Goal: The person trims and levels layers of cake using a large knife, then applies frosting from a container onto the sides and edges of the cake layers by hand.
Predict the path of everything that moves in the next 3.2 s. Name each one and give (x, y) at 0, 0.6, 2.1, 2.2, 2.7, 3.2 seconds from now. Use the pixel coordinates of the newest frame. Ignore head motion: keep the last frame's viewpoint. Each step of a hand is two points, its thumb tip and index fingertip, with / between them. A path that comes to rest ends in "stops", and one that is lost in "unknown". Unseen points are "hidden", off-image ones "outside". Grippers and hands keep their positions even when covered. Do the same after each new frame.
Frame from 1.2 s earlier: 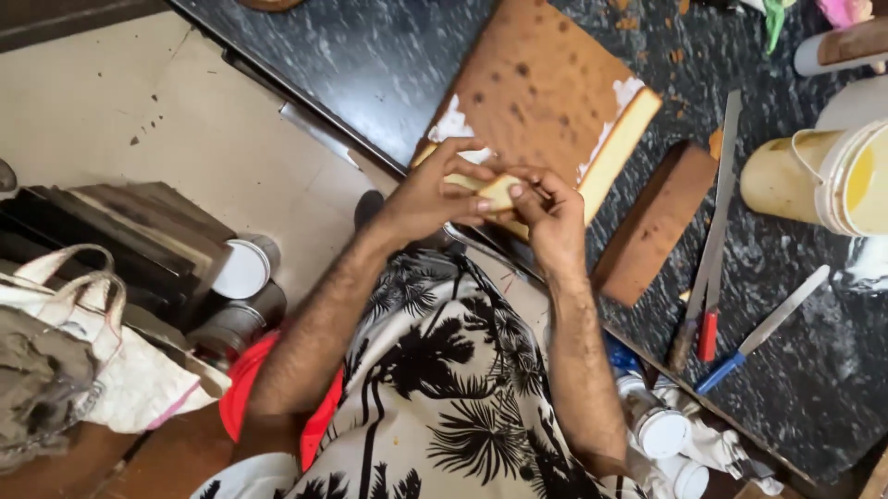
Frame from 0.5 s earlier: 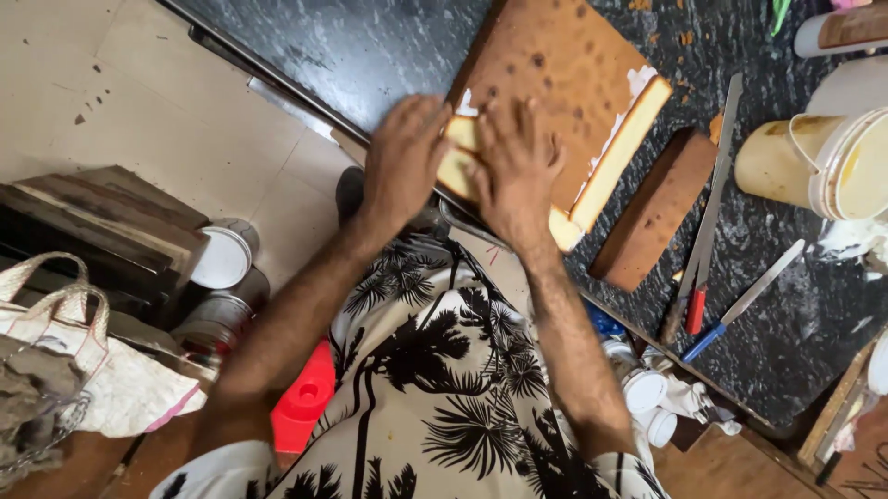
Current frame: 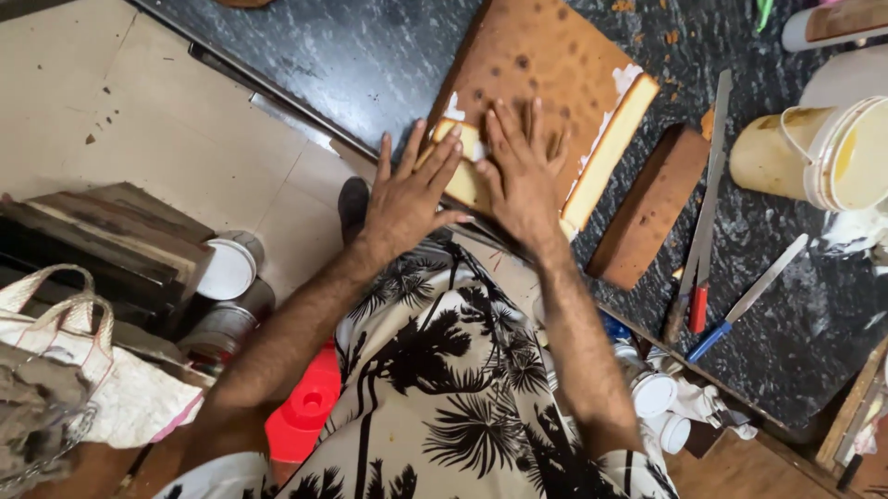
small yellow sponge cake piece: (458, 137) (476, 132) (476, 132) (476, 132) (476, 132) hidden
left hand: (466, 221)/(459, 147) (468, 223)/(446, 135) (508, 231)/(497, 135) (515, 197)/(512, 105) (577, 89)/(553, 10) (528, 121)/(546, 36)
right hand: (468, 171)/(484, 120) (493, 127)/(457, 98) (771, 335)/(793, 327) (769, 353)/(809, 343) (707, 374)/(731, 365) (678, 362)/(703, 356)

